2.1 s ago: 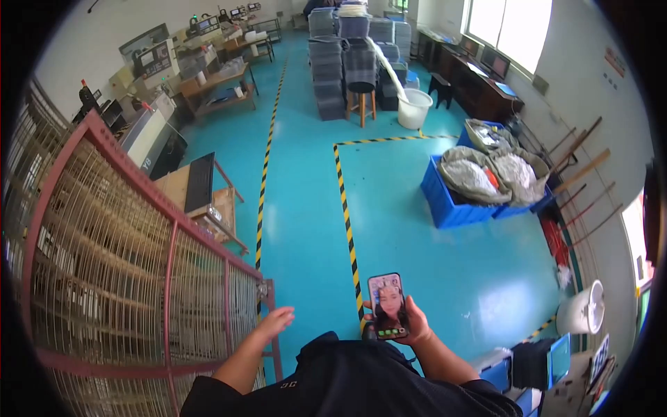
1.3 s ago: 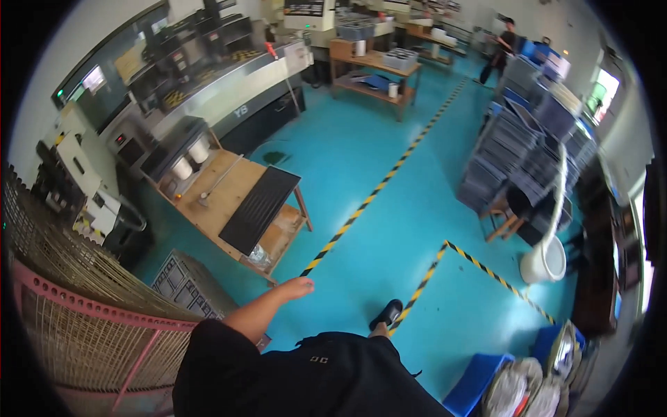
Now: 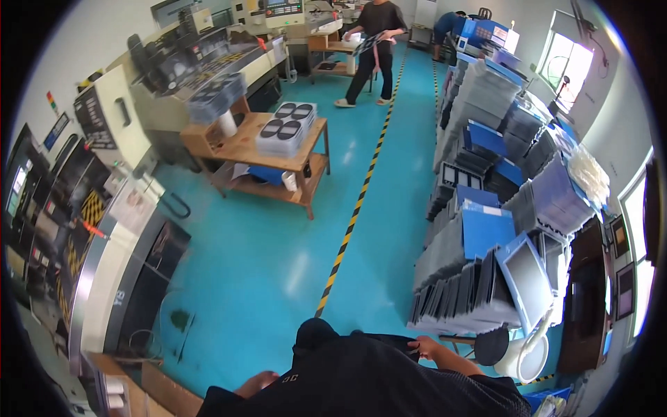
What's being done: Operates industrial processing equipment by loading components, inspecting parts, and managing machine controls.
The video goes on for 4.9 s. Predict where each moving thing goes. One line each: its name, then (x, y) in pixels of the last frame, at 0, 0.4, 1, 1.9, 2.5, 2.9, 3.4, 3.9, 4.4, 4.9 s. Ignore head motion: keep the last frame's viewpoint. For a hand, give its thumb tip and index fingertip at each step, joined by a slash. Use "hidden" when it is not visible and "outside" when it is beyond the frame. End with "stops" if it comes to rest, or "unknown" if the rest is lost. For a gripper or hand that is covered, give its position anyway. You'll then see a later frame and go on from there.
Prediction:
left hand: (282, 374)/(281, 376) (283, 267)/(281, 271) (331, 193)/(336, 204) (328, 158)/(330, 160) (352, 140)/(349, 145) (342, 165)/(343, 163) (343, 113)/(343, 114) (368, 75)/(366, 79) (357, 64)/(356, 67) (381, 49)/(380, 52)
right hand: (405, 342)/(407, 345) (400, 277)/(402, 280) (434, 222)/(436, 222) (421, 171)/(419, 174) (418, 149)/(421, 152) (405, 126)/(407, 130) (417, 131)/(418, 135) (419, 85)/(420, 89) (420, 77)/(422, 81) (423, 66)/(423, 70)

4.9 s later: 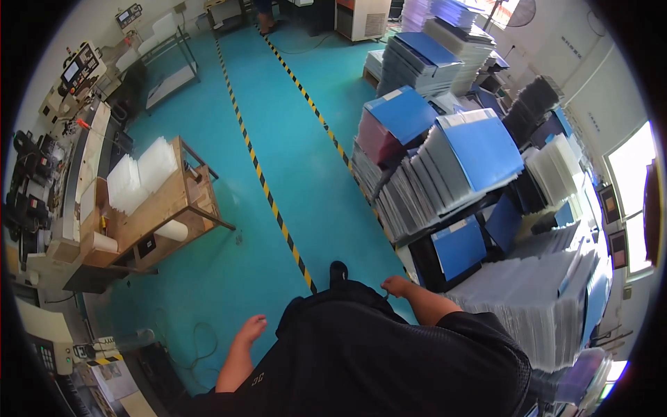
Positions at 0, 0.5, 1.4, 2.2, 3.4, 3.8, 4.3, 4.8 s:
left hand: (265, 320)/(264, 314) (261, 263)/(265, 264) (268, 183)/(276, 184) (360, 283)/(363, 281) (442, 388)/(440, 385) (452, 403)/(450, 400) (482, 416)/(480, 415) (462, 406)/(460, 402)
right hand: (380, 284)/(384, 288) (387, 260)/(388, 265) (315, 300)/(311, 308) (302, 367)/(296, 361) outside outside outside outside

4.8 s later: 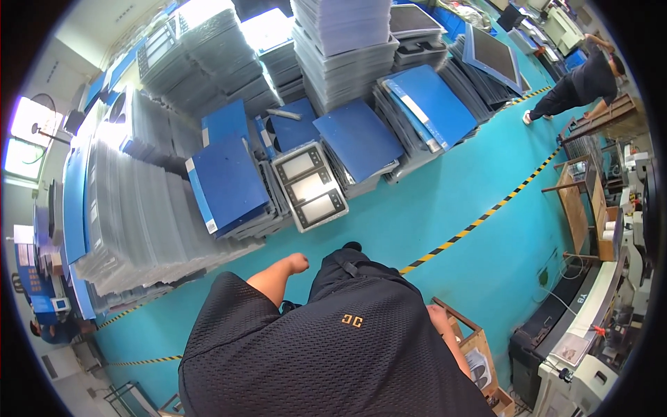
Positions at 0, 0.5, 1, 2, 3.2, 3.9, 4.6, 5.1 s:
white roll of plastic film: (283, 114) (283, 114) (283, 114) (283, 114) (248, 114) (269, 112) (238, 63) outside
left hand: (308, 266)/(309, 263) (317, 243)/(318, 241) (286, 206)/(287, 205) (238, 174)/(225, 164) (239, 175)/(225, 166) (241, 175)/(228, 167) (237, 175)/(222, 166) (267, 236)/(262, 227)
right hand: (427, 305)/(424, 308) (421, 303)/(417, 308) (416, 298)/(414, 303) (290, 128)/(294, 127) (245, 124)/(248, 125) (266, 124)/(270, 124) (267, 73)/(254, 55) outside

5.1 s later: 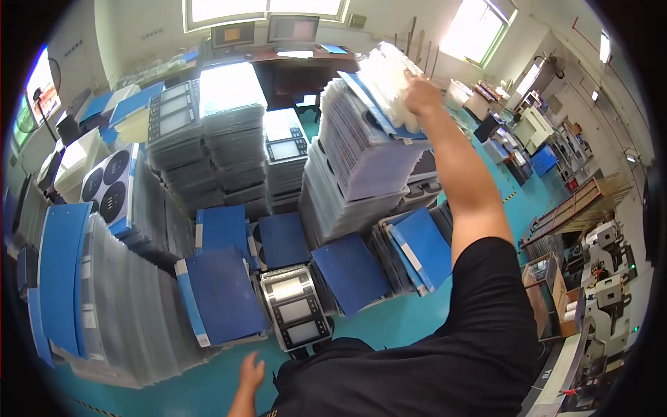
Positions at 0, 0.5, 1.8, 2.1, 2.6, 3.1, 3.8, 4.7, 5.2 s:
left hand: (262, 363)/(256, 353) (269, 390)/(266, 385) (371, 302)/(364, 295) (404, 128)/(383, 99) (387, 91)/(358, 81) (434, 184)/(427, 176) (484, 278)/(477, 277) (494, 265)/(491, 266) (487, 241)/(484, 243)
right hand: (403, 84)/(407, 69) (371, 295)/(368, 281) (453, 383)/(451, 385) (453, 351)/(450, 351) (456, 360)/(453, 362) (488, 339)/(485, 340) (504, 313)/(500, 315) (527, 284)/(526, 286) (525, 268)/(528, 271)

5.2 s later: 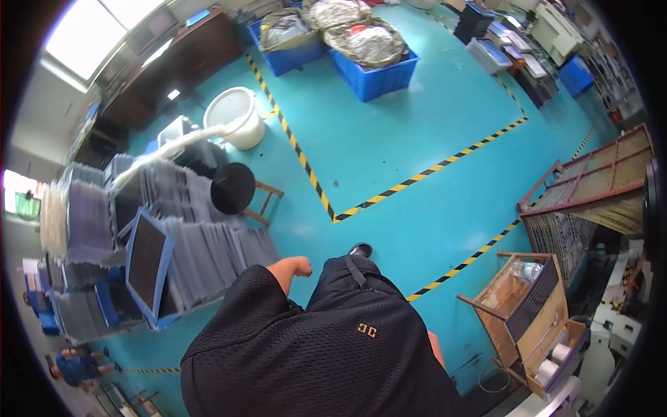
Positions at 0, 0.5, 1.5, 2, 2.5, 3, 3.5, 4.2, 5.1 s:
orange air blow gun: outside outside outside outside outside outside (544, 348) (521, 387) outside
black slotted panel: (533, 300) (533, 300) (533, 300) (533, 300) (533, 300) (533, 300) (532, 303) (534, 299) (548, 313)
left hand: (311, 275)/(309, 276) (365, 213)/(364, 213) (439, 326)/(436, 324) (499, 344)/(496, 344) (469, 343)/(466, 343) (494, 328)/(496, 318) (496, 320)/(496, 303) (500, 313)/(499, 300) (528, 412)/(527, 413)
right hand: (419, 333)/(423, 340) (393, 341)/(393, 342) (375, 389)/(374, 386) (410, 408)/(409, 406) outside outside (543, 352)/(542, 356) (520, 390)/(514, 392) outside

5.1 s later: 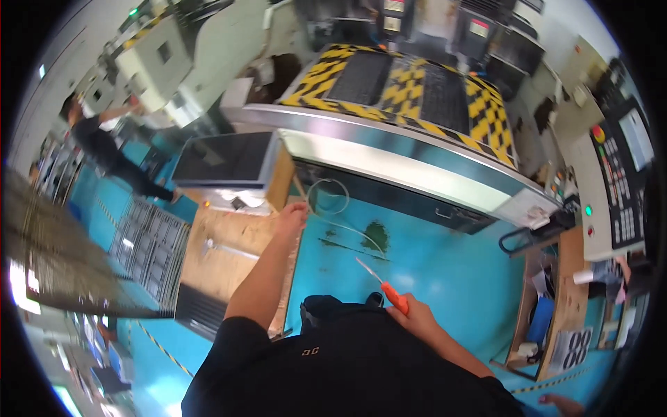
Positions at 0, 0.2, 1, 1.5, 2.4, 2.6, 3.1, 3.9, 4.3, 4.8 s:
orange air blow gun: (394, 297) (445, 257) (494, 206) (497, 160) stops
black slotted panel: (200, 312) (200, 312) (200, 312) (200, 312) (200, 312) (200, 312) (200, 312) (204, 320) (199, 324) (157, 329)
left hand: (304, 213)/(308, 206) (324, 263)/(330, 255) (311, 283)/(314, 281) (285, 343)/(287, 342) (251, 343)/(251, 345) (253, 345)/(254, 348) (262, 367)/(263, 369) (245, 341)/(248, 346) (242, 346)/(243, 349) (177, 334)/(180, 335)
right hand: (390, 309)/(401, 302) (434, 267)/(441, 265) (484, 211)/(489, 209) (427, 245)/(429, 247) (363, 379)/(368, 379) (368, 383)/(372, 382) (354, 391)/(355, 391) outside/(333, 416) outside/(336, 416) (273, 394)/(281, 387)

